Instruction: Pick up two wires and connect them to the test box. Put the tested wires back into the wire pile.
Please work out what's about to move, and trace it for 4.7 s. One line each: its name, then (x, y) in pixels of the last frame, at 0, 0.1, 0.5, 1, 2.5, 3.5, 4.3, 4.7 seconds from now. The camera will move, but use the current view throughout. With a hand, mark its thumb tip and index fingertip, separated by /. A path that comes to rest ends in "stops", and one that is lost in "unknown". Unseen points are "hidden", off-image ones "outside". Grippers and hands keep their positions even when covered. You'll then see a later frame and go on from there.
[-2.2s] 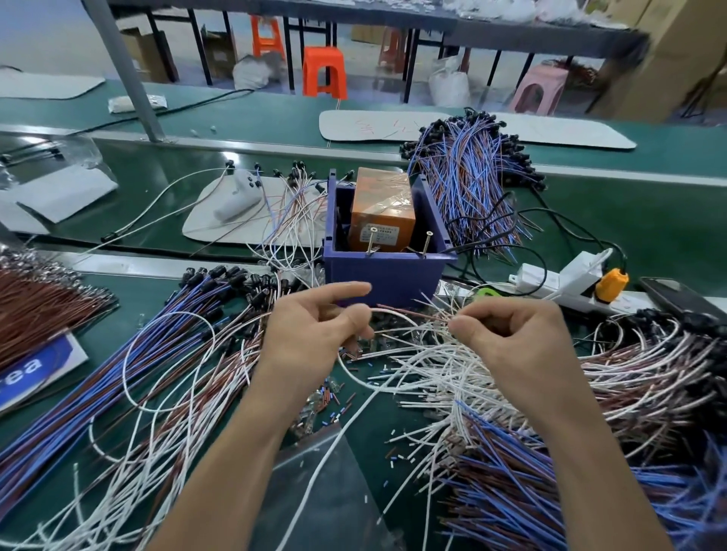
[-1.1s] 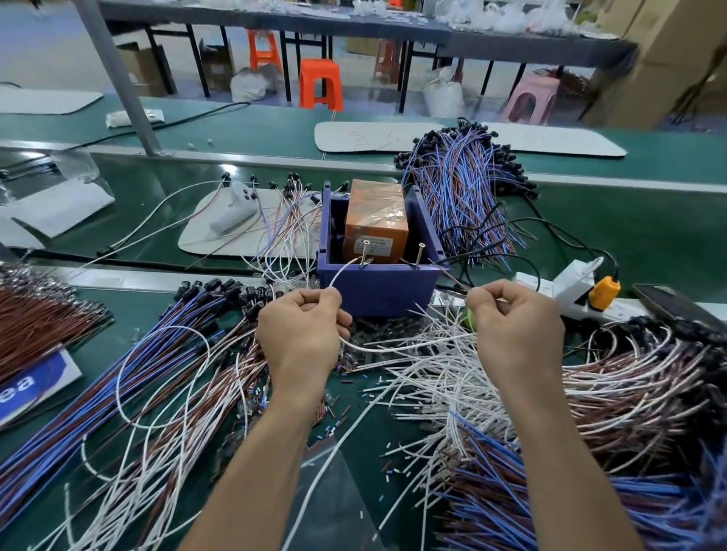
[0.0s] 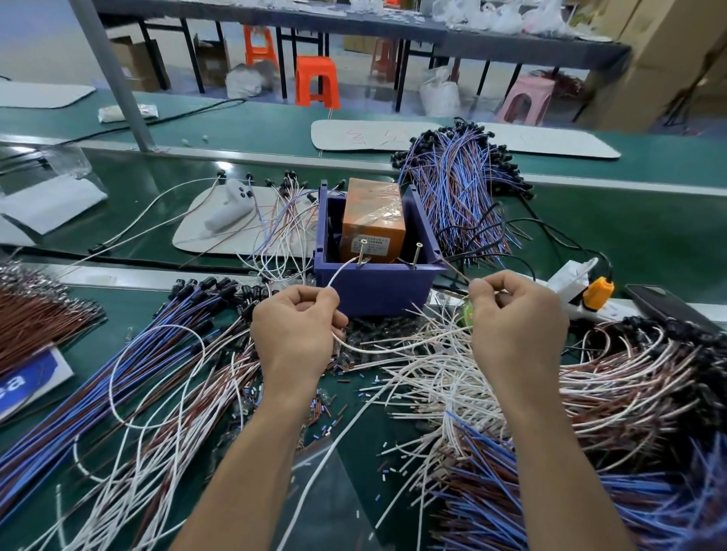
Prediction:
white and brown wire pair with black lamp socket: (389, 350) (389, 359) (419, 368) (529, 401) hidden hidden hidden hidden
blue and brown wire pair with black lamp socket: hidden hidden hidden hidden hidden hidden (275, 283) (333, 335)
left hand: (328, 290)/(335, 303) (329, 290)/(335, 306) (363, 320)/(345, 340) (525, 394)/(547, 419) (342, 357)/(359, 353) (212, 375)/(221, 352) (199, 370)/(208, 357) (314, 342)/(315, 328)
right hand: (477, 277)/(472, 303) (477, 283)/(477, 308) (499, 368)/(493, 385) (558, 410)/(540, 404) (398, 372)/(378, 330) (228, 316)/(211, 314) (311, 291)/(299, 293) (350, 340)/(354, 333)

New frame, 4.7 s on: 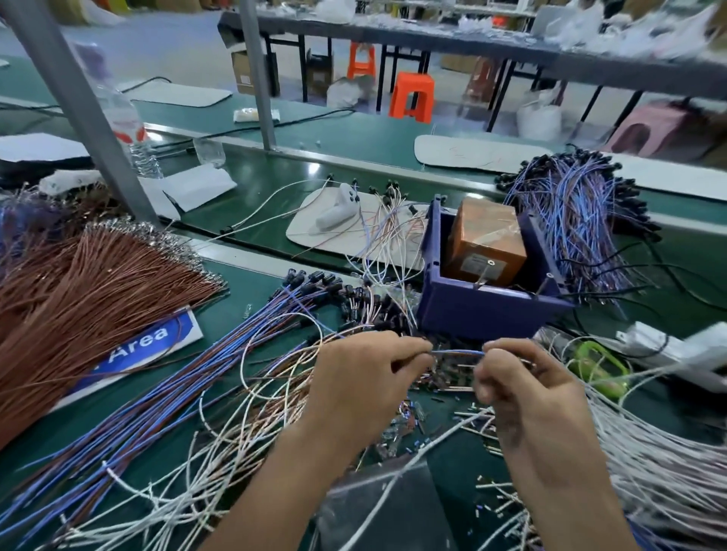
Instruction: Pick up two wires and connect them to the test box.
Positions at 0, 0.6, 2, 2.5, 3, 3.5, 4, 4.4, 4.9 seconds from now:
blue and brown wire pair with black lamp socket: (454, 352) (547, 450) (484, 404) (582, 492) (589, 507) (548, 459) (487, 468) (497, 438) (536, 406)
left hand: (432, 355)/(430, 340) (447, 392)/(456, 405) (458, 398)/(453, 392) (405, 362)/(415, 345) (440, 354)/(451, 349) (508, 375)/(521, 381) (503, 397)/(519, 402) (492, 365)/(508, 378) (462, 308)/(485, 313)
right hand: (475, 360)/(481, 355) (592, 351)/(589, 362) (487, 419)/(497, 439) (534, 403)/(544, 427) (533, 407)/(539, 423) (511, 414)/(518, 382) (527, 385)/(520, 390) (540, 360)/(543, 370) (562, 330)/(562, 349)

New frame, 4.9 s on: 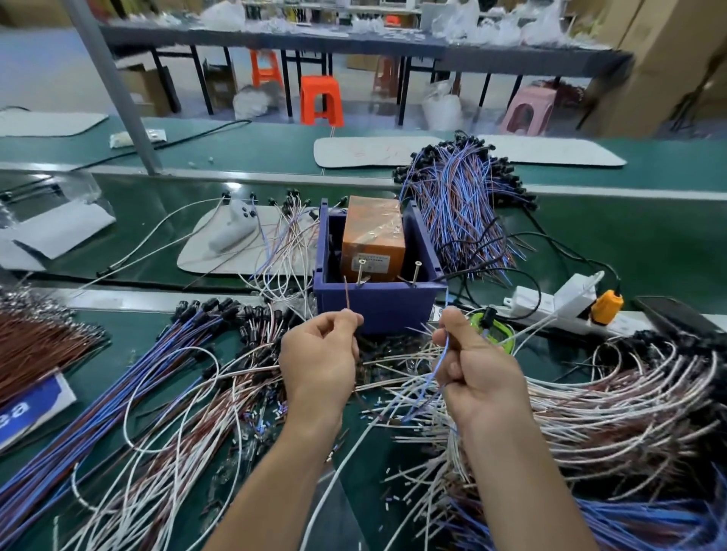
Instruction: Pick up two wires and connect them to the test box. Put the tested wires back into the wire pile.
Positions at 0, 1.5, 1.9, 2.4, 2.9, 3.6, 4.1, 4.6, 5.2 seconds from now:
blue and brown wire pair with black lamp socket: (425, 389) (432, 387) (429, 388) (473, 416) (590, 497) (653, 529) hidden hidden hidden
left hand: (348, 309)/(365, 311) (362, 310)/(372, 313) (364, 309)/(374, 313) (416, 339)/(426, 344) (468, 398)/(478, 420) (525, 471)/(505, 501) (448, 408)/(450, 434) (303, 382)/(299, 376) (230, 388)/(225, 360)
right hand: (440, 312)/(440, 329) (435, 304)/(441, 319) (423, 307)/(436, 315) (432, 351)/(445, 362) (681, 417)/(641, 426) outside (585, 438)/(613, 502) (360, 390)/(382, 426) (301, 362)/(294, 343)

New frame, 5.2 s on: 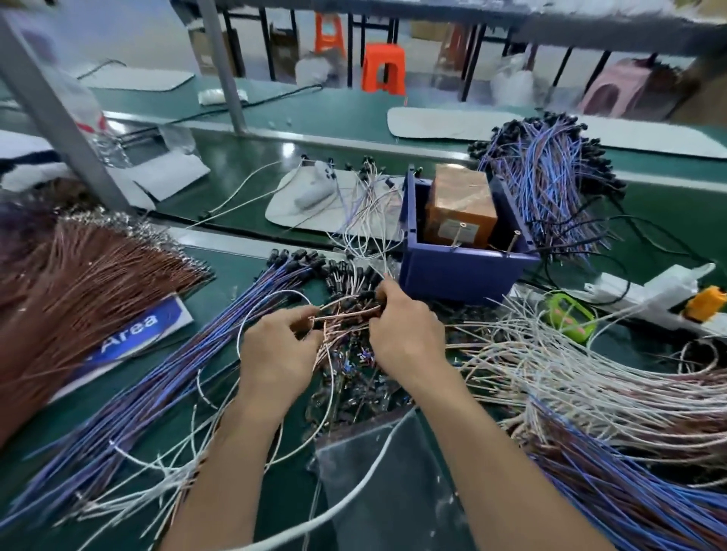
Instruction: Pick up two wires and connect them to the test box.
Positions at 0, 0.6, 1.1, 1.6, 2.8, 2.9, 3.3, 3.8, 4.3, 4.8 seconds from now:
white and brown wire pair with black lamp socket: (346, 315) (446, 304) (478, 323) (470, 364) (510, 360) (507, 366) (513, 366) (463, 350) (474, 353) (474, 373)
left hand: (322, 329)/(318, 303) (412, 317)/(426, 302) (452, 337)/(472, 334) (419, 351)/(425, 350) (408, 332)/(427, 320) (456, 356)/(476, 322) (469, 357)/(485, 357) (430, 346)/(445, 353) (454, 354)/(453, 354) (420, 342)/(432, 321)
right hand: (384, 316)/(379, 297) (482, 299)/(499, 271) (503, 306)/(496, 304) (544, 346)/(530, 348) (622, 368)/(659, 367) (606, 364)/(639, 364) (603, 336)/(615, 349) (470, 354)/(473, 360) (441, 357)/(439, 333) (457, 345)/(470, 355)

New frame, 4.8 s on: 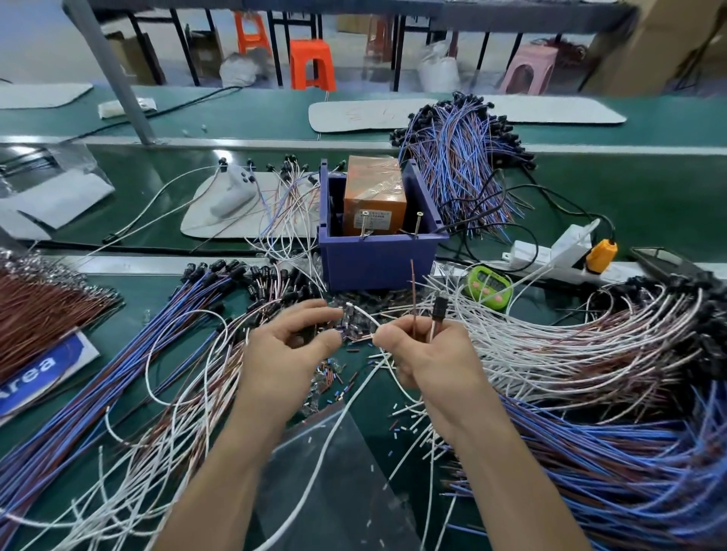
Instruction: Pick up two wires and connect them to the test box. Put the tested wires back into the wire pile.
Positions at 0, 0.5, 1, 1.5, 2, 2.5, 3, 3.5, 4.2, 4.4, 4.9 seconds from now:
white and brown wire pair with black lamp socket: (389, 358) (391, 361) (382, 354) (389, 371) (391, 384) (392, 374) (394, 366) (396, 360) (389, 357) (391, 357) (400, 341)
left hand: (340, 337)/(345, 313) (312, 299)/(311, 294) (361, 320)/(372, 318) (326, 308)/(336, 296) (341, 266)/(352, 270) (352, 253)/(366, 273) (352, 250)/(366, 269) (346, 249)/(360, 270) (345, 246)/(356, 269) (343, 247)/(356, 267) (419, 292)/(428, 292)
right hand: (372, 333)/(380, 342) (382, 342)/(394, 349) (401, 336)/(380, 333) (417, 318)/(422, 325) (425, 308)/(434, 319) (427, 303)/(431, 314) (434, 290)/(443, 300) (436, 284)/(448, 294) (422, 272)/(424, 279) (435, 276)/(441, 286) (416, 311)/(423, 323)

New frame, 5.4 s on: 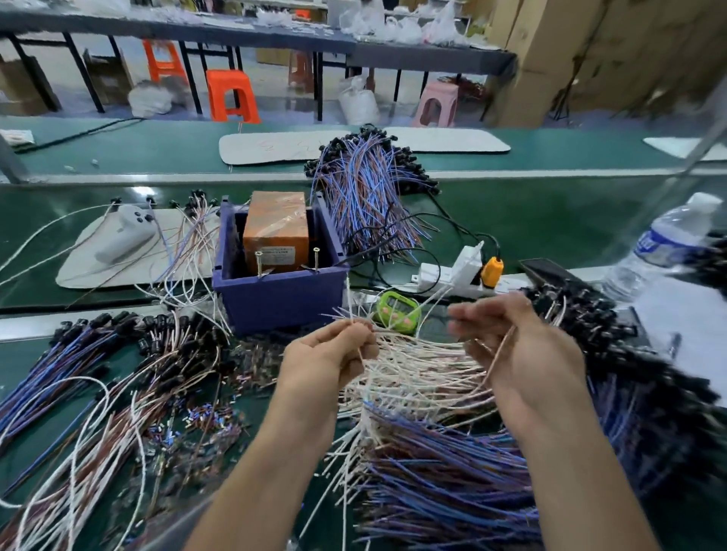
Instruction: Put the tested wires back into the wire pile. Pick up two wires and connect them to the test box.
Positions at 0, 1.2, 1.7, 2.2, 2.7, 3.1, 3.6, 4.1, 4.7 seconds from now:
left hand: (367, 332)/(377, 328) (450, 389)/(442, 343) (451, 401)/(427, 334) (451, 404)/(423, 338) (446, 401)/(426, 333) (334, 365)/(340, 345) (158, 403)/(161, 378) (134, 418)/(137, 379) (134, 415)/(132, 379)
right hand: (500, 296)/(472, 315) (442, 343)/(439, 343) (464, 337)/(458, 347) (448, 346)/(412, 344) (434, 347)/(424, 353) (400, 334)/(378, 339) (227, 384)/(198, 397) (199, 397)/(161, 395) (134, 388)/(123, 381)

